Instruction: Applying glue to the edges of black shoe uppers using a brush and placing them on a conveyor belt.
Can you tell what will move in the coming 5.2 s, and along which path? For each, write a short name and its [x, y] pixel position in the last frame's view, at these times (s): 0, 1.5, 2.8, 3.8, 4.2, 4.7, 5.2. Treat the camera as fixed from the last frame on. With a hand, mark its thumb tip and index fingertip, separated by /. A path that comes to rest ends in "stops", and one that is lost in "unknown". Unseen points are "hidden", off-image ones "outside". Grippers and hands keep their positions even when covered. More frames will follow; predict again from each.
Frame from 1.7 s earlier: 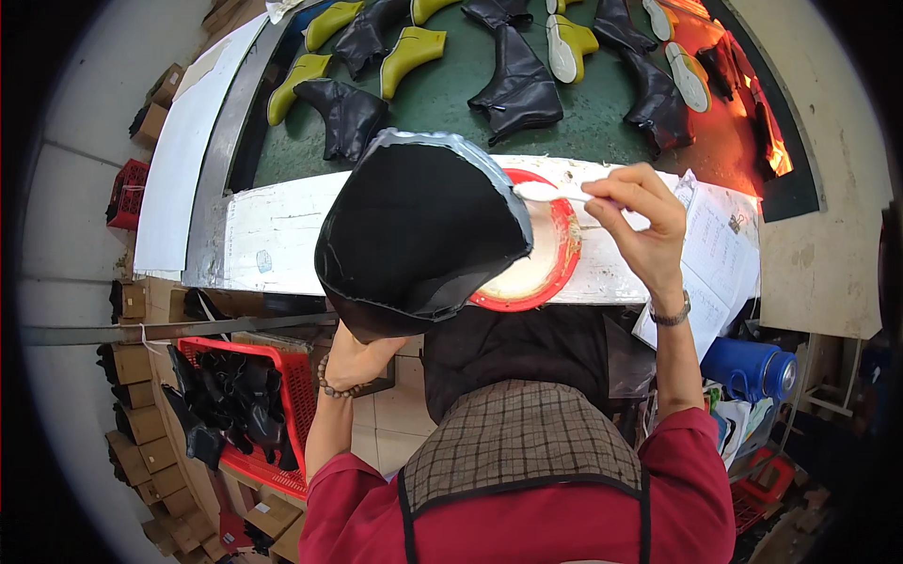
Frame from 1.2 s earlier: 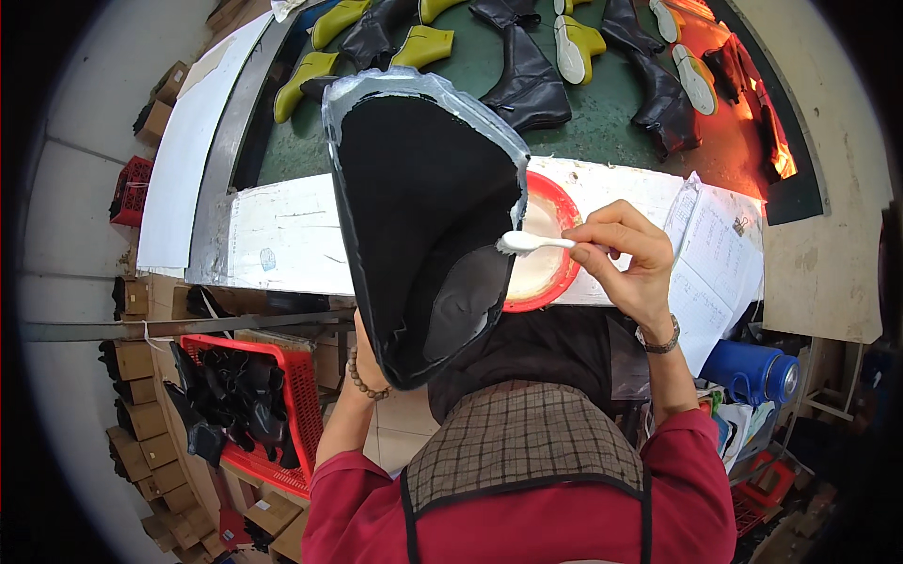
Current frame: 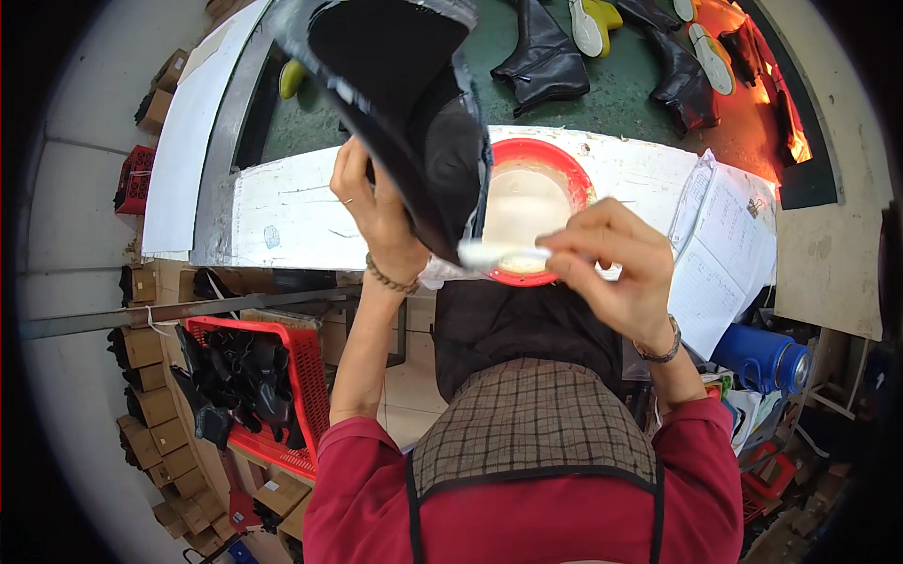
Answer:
black leather shoe upper: [402, 106] [487, 304] [285, 212] [283, 104] [298, 92] stops
white and purple toothbrush: [529, 255] [447, 160] [630, 163] [638, 174] [643, 185] [609, 199] [619, 203]
left hand: [423, 184]/[379, 141] [381, 305]/[416, 241] [294, 247]/[285, 242] [296, 136]/[276, 141] [406, 125]/[372, 80] [386, 91]/[388, 69] [369, 119]/[371, 110]
right hand: [555, 257]/[554, 234] [480, 144]/[472, 135] [634, 182]/[629, 179] [637, 186]/[633, 187] [642, 195]/[637, 196] [623, 213]/[627, 202] [762, 431]/[759, 430]

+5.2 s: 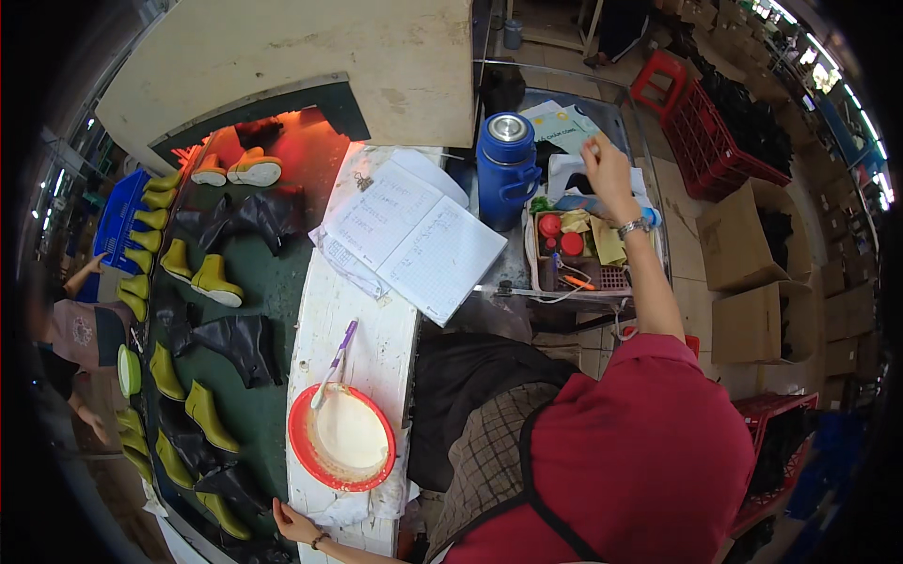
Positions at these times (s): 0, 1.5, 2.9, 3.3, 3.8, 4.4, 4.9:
right hand: [583, 153]/[584, 156] [613, 180]/[611, 176] [591, 232]/[594, 235] [589, 220]/[592, 221] [591, 220]/[595, 222] [587, 233]/[589, 234] [592, 232]/[598, 228]

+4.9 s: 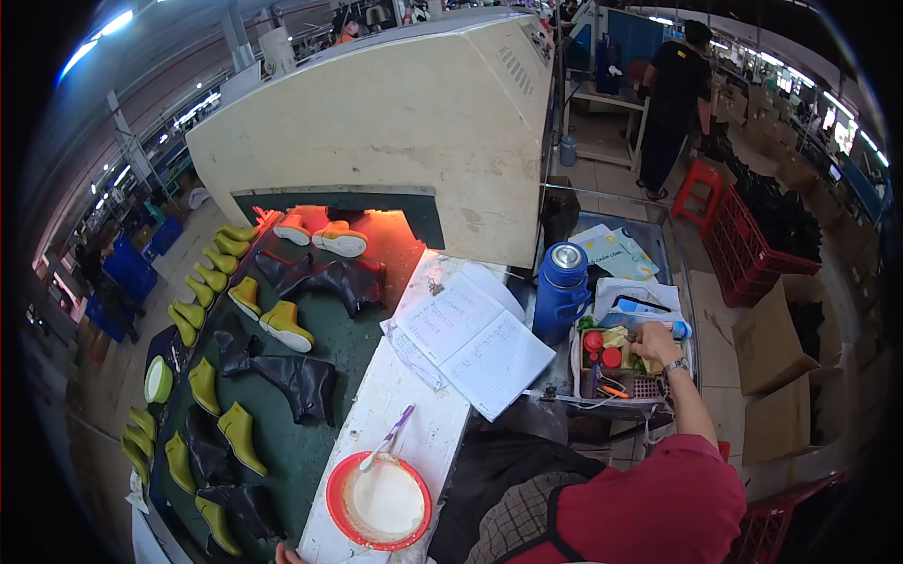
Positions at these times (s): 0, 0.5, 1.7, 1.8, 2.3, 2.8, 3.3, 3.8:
left hand: [286, 551]/[282, 546] outside/[490, 549] outside/[376, 562] outside outside outside outside outside
right hand: [633, 347]/[639, 343] [483, 498]/[462, 493] [528, 545]/[522, 562] [517, 545]/outside [463, 514]/[457, 522] [465, 531]/[457, 527] [447, 538]/[442, 532] outside

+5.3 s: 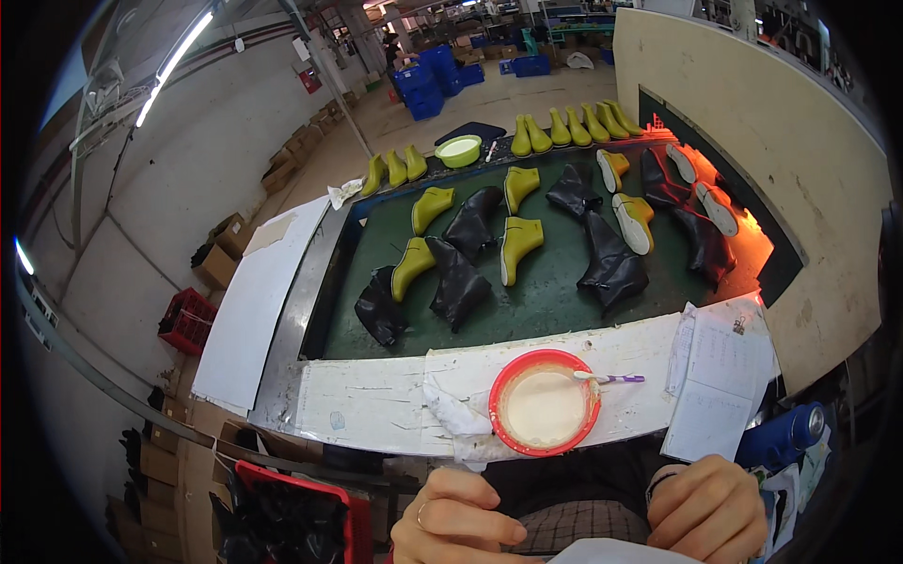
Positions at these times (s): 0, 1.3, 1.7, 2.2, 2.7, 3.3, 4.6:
white and purple toothbrush: [610, 378] [651, 363] [597, 380] [602, 379] [615, 378] stops
left hand: outside [588, 499]/[577, 480] [695, 435]/[696, 417] [777, 439]/[760, 437] [410, 370]/[418, 364] [402, 410]/[404, 409] [400, 412]/[400, 410]
right hand: outside [666, 380]/[678, 380] [616, 377]/[620, 368] [624, 373]/[627, 371] [647, 362]/[643, 366] stops

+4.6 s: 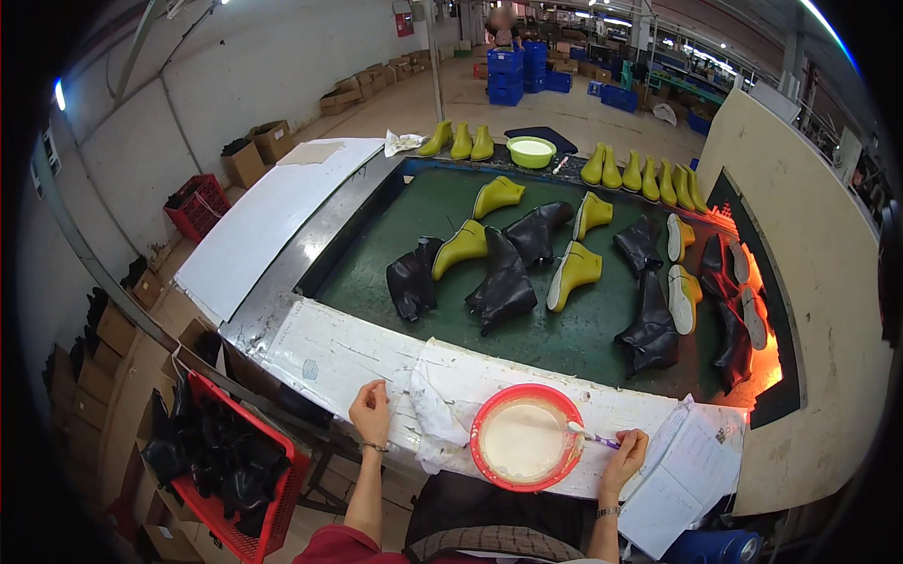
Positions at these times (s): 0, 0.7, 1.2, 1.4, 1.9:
left hand: [380, 386]/[381, 384] outside outside outside [449, 327]/[443, 308]

